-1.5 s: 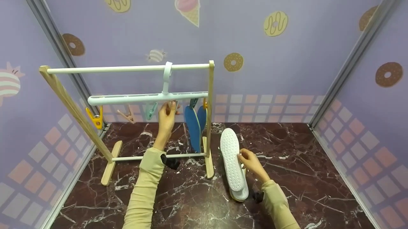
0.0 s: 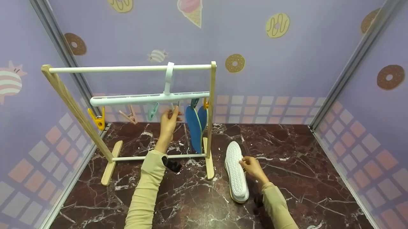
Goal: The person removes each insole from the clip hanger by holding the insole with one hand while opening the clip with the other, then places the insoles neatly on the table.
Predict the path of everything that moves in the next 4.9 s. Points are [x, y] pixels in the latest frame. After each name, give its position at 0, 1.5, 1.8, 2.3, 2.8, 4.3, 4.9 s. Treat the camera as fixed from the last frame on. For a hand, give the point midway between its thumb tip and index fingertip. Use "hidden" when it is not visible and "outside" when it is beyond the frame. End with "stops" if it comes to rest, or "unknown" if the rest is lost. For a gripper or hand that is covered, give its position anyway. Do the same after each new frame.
left hand: [176, 106] [180, 105] [181, 101] [185, 97] [186, 98] [185, 98] [187, 101]
right hand: [238, 160] [240, 164] [241, 165] [240, 163] [233, 159] [206, 137] [204, 135]

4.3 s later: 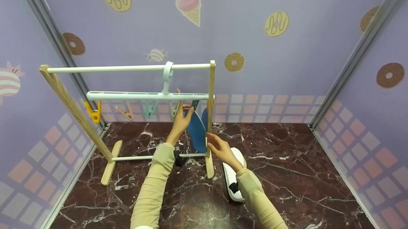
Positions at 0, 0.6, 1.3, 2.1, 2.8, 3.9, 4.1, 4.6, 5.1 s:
blue insole: [197, 131] [196, 132] [198, 146] [196, 147] [197, 148] [198, 152] [199, 153] [207, 154] [218, 154]
pale blue clip hanger with colored clips: [157, 97] [157, 98] [158, 99] [158, 98] [156, 98] [153, 98] [152, 98] [148, 98] [146, 98]
left hand: [184, 97] [186, 101] [194, 107] [195, 105] [195, 103] [192, 103] [190, 104] [186, 104] [185, 104]
right hand: [205, 136] [204, 135] [201, 138] [200, 147] [202, 149] [203, 151] [204, 151] [212, 152] [222, 151]

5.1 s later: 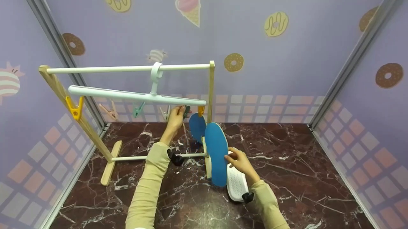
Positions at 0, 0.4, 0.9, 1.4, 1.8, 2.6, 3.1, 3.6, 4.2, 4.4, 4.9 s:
blue insole: [217, 154] [225, 154] [233, 162] [238, 168] [235, 171] [235, 170] [234, 172] [234, 168] stops
left hand: [185, 104] [183, 103] [188, 105] [187, 106] [184, 105] [180, 105] [182, 106] [183, 108] [185, 110] [186, 110] [189, 113]
right hand: [222, 151] [228, 152] [236, 154] [240, 157] [238, 159] [239, 162] [240, 164] [238, 156] [229, 149] [226, 146] [216, 140]

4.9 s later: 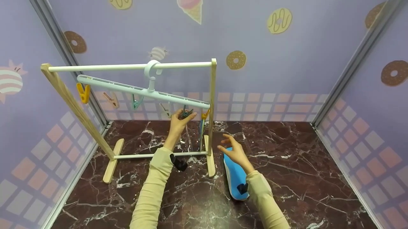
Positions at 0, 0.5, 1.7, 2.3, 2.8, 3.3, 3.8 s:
blue insole: [201, 132] [201, 132] [201, 132] [200, 137] [198, 146] [199, 147] [200, 149]
left hand: [191, 111] [195, 112] [198, 111] [201, 109] [204, 109] [203, 108] [203, 114]
right hand: [218, 138] [209, 136] [200, 134] [198, 131] [197, 130] [196, 136] [197, 139]

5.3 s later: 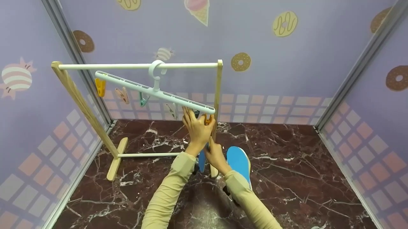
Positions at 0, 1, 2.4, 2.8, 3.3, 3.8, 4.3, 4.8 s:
blue insole: [203, 153] [211, 151] [234, 148] [238, 148] [242, 149] [243, 156] [242, 162] [242, 162]
pale blue clip hanger with colored clips: [156, 94] [158, 93] [164, 94] stops
left hand: [208, 115] [211, 113] [210, 114] [210, 116] [208, 120] [208, 122] stops
right hand: [203, 138] [211, 139] [235, 136] [242, 134] [248, 135] [250, 136] [249, 142] [248, 143]

